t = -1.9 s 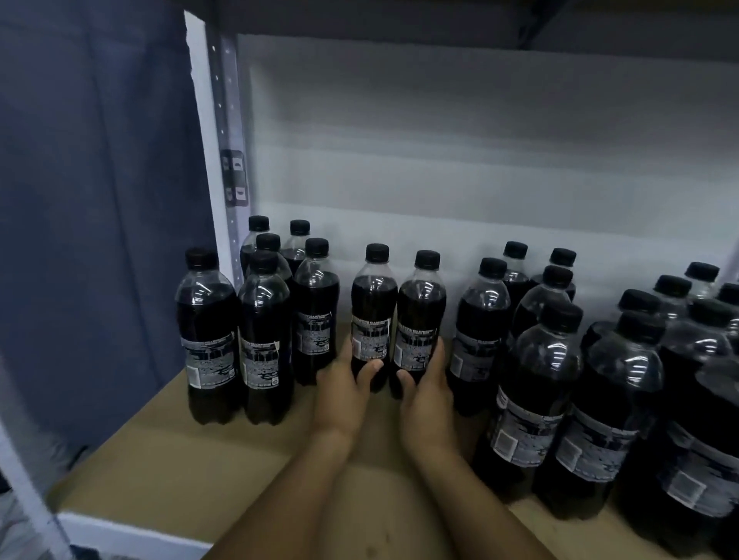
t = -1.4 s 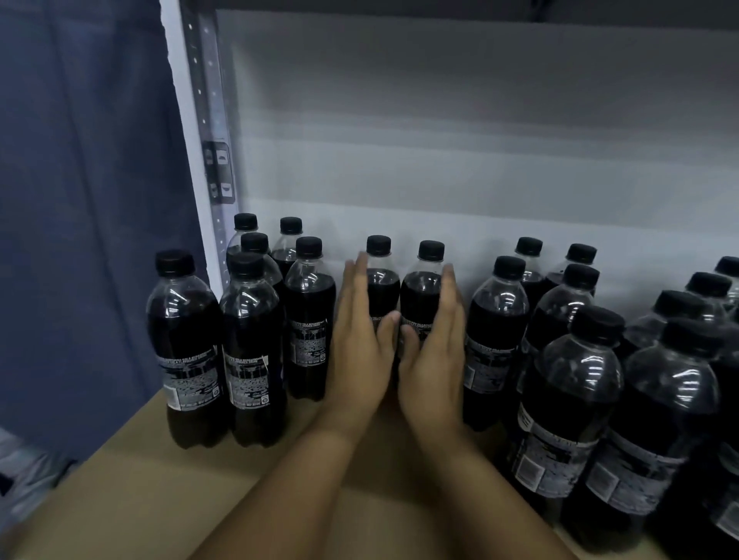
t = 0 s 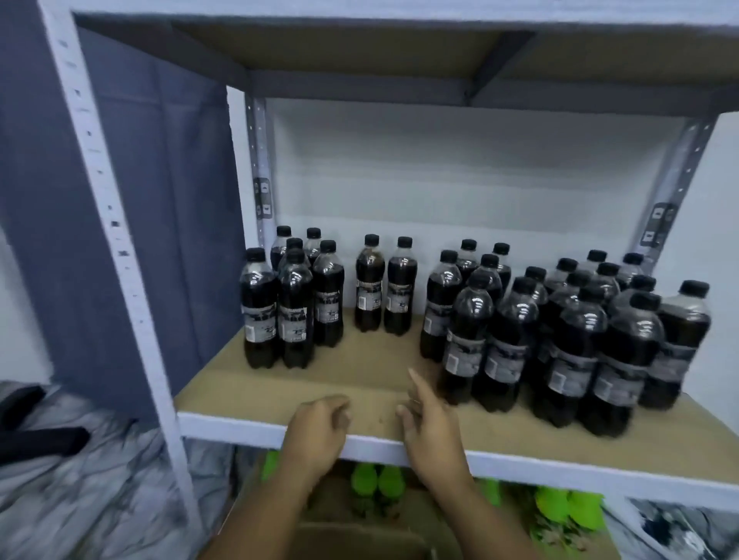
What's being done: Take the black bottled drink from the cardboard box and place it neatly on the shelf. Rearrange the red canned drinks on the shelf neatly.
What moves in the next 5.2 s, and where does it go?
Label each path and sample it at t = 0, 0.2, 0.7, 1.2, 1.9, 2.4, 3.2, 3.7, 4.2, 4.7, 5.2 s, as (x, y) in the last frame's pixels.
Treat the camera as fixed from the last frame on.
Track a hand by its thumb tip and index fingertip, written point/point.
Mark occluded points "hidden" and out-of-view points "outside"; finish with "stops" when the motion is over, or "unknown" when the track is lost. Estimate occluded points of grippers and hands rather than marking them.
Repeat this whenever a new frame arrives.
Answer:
stained open cardboard box: (364, 542) (364, 542) outside outside outside hidden outside outside hidden hidden hidden
left hand: (346, 412)/(348, 398) (328, 469)/(325, 440) outside outside outside unknown
right hand: (401, 407)/(410, 367) (406, 476)/(411, 428) outside outside outside/(252, 510) outside outside outside outside outside outside

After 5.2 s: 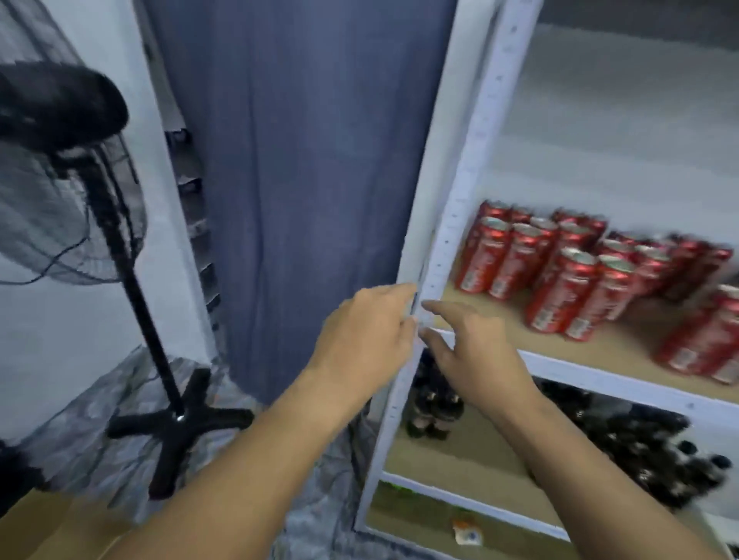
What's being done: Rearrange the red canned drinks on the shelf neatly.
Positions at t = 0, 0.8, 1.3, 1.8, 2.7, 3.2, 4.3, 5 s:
red Coca-Cola can: (561, 292) (579, 290) (579, 281) (579, 281) (565, 283) (566, 282) (527, 279) (502, 277)
red Coca-Cola can: (600, 299) (634, 284) (635, 280) (630, 279) (617, 283) (611, 285) (563, 285) (538, 282)
left hand: (413, 309)/(418, 276) (603, 268)/(579, 263) (597, 273)/(564, 256) (596, 275)/(555, 259) (585, 273)/(567, 247) (585, 275)/(578, 252) (542, 261)/(537, 243) (520, 249)/(512, 233)
right hand: (421, 328)/(422, 298) (608, 272)/(609, 260) (607, 272)/(600, 251) (606, 271)/(601, 253) (601, 272)/(597, 255) (600, 275)/(590, 251) (567, 279)/(558, 257) (543, 271)/(534, 249)

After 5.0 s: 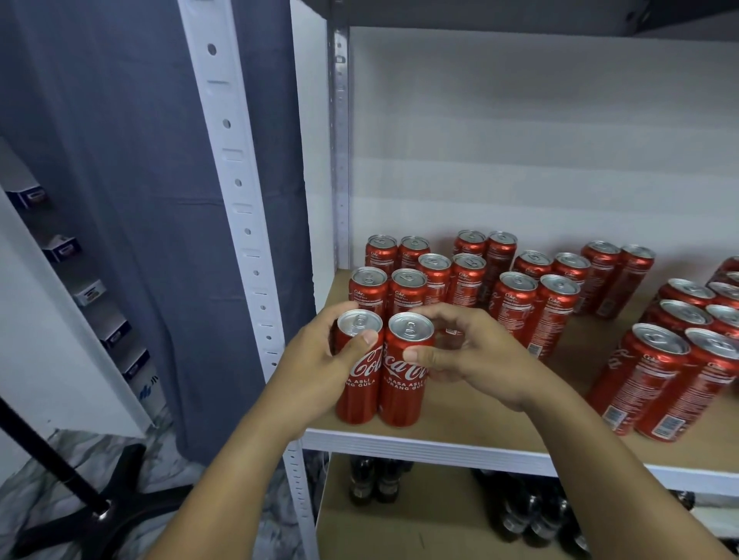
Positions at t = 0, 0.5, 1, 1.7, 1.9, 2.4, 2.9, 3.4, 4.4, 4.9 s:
red Coca-Cola can: (636, 379) (636, 379) (636, 379) (636, 379) (636, 379) (636, 379) (636, 379) (663, 382) (661, 390) (657, 388)
red Coca-Cola can: (688, 384) (688, 384) (688, 384) (688, 384) (688, 384) (688, 384) (688, 384) (717, 390) (718, 395) (708, 393)
left hand: (375, 329)/(371, 300) (375, 330)/(372, 302) (374, 329)/(373, 303) (387, 339)/(376, 304) (387, 339)/(376, 308) (415, 309)/(405, 268) (651, 330)/(640, 295) (684, 359)/(681, 333) (684, 369)/(669, 331) (666, 370)/(661, 326)
right hand: (408, 355)/(400, 319) (410, 355)/(400, 321) (411, 354)/(401, 321) (410, 355)/(410, 315) (414, 355)/(411, 317) (447, 356)/(446, 299) (713, 342)/(711, 313) (711, 352)/(727, 345) (724, 358)/(700, 328) (714, 364)/(687, 319)

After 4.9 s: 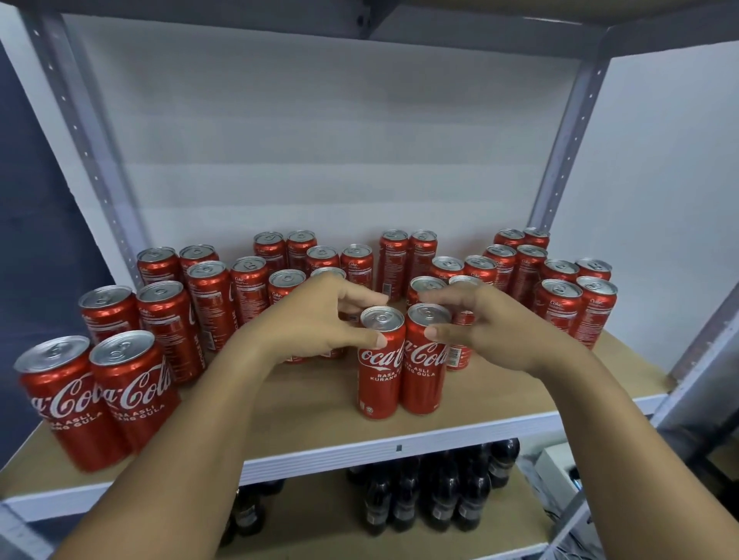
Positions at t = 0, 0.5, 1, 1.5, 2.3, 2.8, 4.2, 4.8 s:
red Coca-Cola can: (380, 364) (379, 363) (375, 364) (322, 377) (268, 379) (268, 379) (251, 396) (251, 396)
red Coca-Cola can: (425, 359) (425, 359) (423, 360) (367, 372) (300, 379) stops
red Coca-Cola can: (328, 275) (328, 275) (328, 275) (328, 275) (328, 275) (328, 275) (332, 313) (331, 315)
left hand: (384, 345)/(390, 303) (398, 347)/(392, 299) (393, 341)/(384, 308) (325, 355)/(323, 320) (247, 354)/(246, 321) (240, 353)/(236, 312) (299, 288)/(289, 266) (308, 290)/(281, 273)
right hand: (424, 332)/(414, 293) (430, 331)/(419, 284) (426, 347)/(417, 312) (361, 360)/(353, 323) (278, 365)/(276, 325) (277, 365)/(276, 326) (320, 290)/(321, 276) (311, 294)/(338, 274)

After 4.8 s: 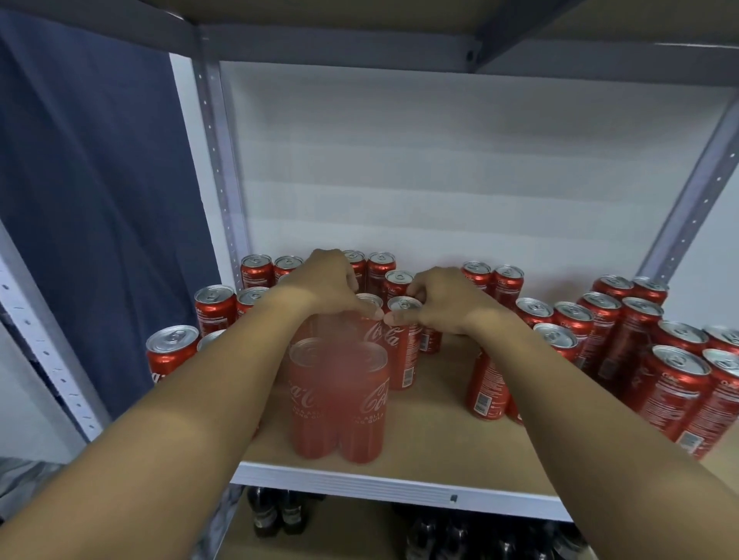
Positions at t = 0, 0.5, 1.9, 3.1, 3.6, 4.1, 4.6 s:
red Coca-Cola can: (367, 323) (368, 324) (374, 329) (439, 403) (444, 415) stops
red Coca-Cola can: (401, 343) (403, 344) (409, 349) (483, 406) (489, 418) stops
left hand: (383, 315)/(360, 294) (375, 325)/(371, 301) (379, 329)/(384, 303) (458, 383)/(460, 348) (461, 392)/(460, 356) (461, 395)/(463, 359) (460, 402)/(463, 363)
right hand: (386, 319)/(413, 302) (395, 325)/(404, 302) (402, 332)/(404, 304) (494, 393)/(487, 357) (502, 401)/(486, 360) stops

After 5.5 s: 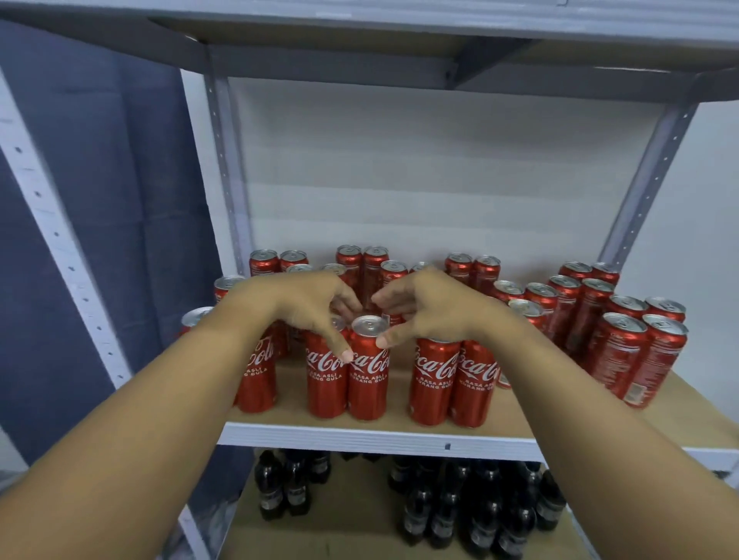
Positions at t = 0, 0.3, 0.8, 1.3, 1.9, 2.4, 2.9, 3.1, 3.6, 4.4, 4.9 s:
red Coca-Cola can: (229, 289) (229, 289) (229, 289) (231, 295) (233, 303) (228, 302) (231, 300) (233, 301) (233, 301) (235, 301) (257, 301)
red Coca-Cola can: hidden hidden hidden hidden (268, 299) (266, 299) (267, 298) (266, 299) (269, 301) (270, 303) (293, 322)
left hand: (347, 359)/(360, 313) (331, 358)/(343, 326) (331, 359)/(343, 326) (284, 282)/(294, 274) (245, 295)/(228, 279) (238, 294)/(225, 280) (229, 298)/(234, 282) (224, 303)/(239, 276) (238, 299)/(240, 278) (234, 307)/(245, 283) (259, 308)/(265, 287)
right hand: (381, 345)/(375, 297) (356, 356)/(357, 321) (353, 355)/(356, 319) (325, 298)/(335, 281) (249, 293)/(264, 273) (245, 299)/(263, 282) (251, 299)/(266, 280) (262, 297)/(252, 278) (255, 303)/(265, 275) (249, 306)/(270, 284) (279, 308)/(288, 288)

